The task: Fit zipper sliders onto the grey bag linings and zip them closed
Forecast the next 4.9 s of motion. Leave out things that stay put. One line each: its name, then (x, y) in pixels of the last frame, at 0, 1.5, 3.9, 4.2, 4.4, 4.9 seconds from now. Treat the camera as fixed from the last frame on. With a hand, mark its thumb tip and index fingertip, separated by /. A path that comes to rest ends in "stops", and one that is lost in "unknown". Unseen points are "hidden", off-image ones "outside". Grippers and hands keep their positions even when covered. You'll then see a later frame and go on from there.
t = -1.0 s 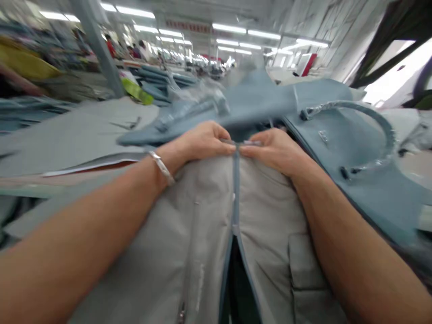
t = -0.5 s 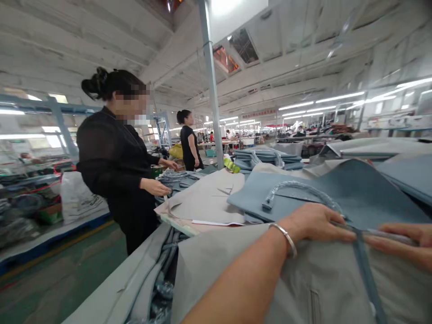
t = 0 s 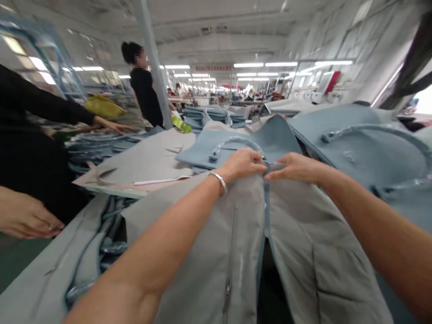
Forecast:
blue handbag with grey zippered lining: (263, 248) (270, 275) hidden hidden hidden hidden
left hand: (267, 172)/(263, 173) (276, 175)/(267, 175) unknown
right hand: (266, 181)/(277, 180) outside/(291, 306) unknown

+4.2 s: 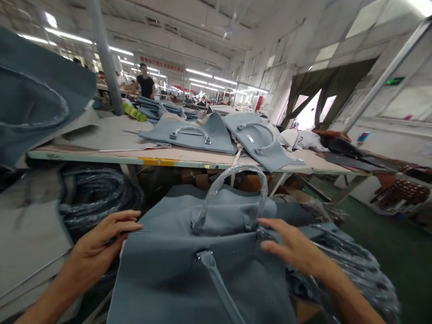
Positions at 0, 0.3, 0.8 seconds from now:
blue handbag with grey zippered lining: (206, 261) (201, 265) (218, 246)
right hand: (267, 244)/(260, 226) (246, 240)/(237, 238) (258, 195)/(255, 196)

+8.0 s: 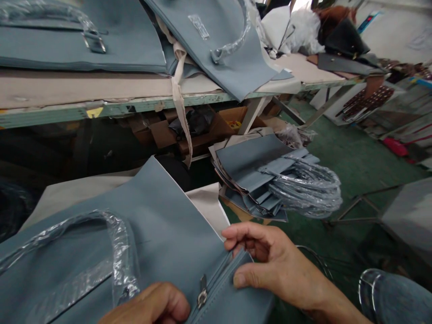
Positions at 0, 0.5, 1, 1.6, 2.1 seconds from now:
blue handbag with grey zippered lining: (138, 257) (137, 255) (72, 308) hidden hidden
right hand: (234, 292)/(222, 239) (228, 302)/(217, 252) (217, 323)/(201, 269) unknown

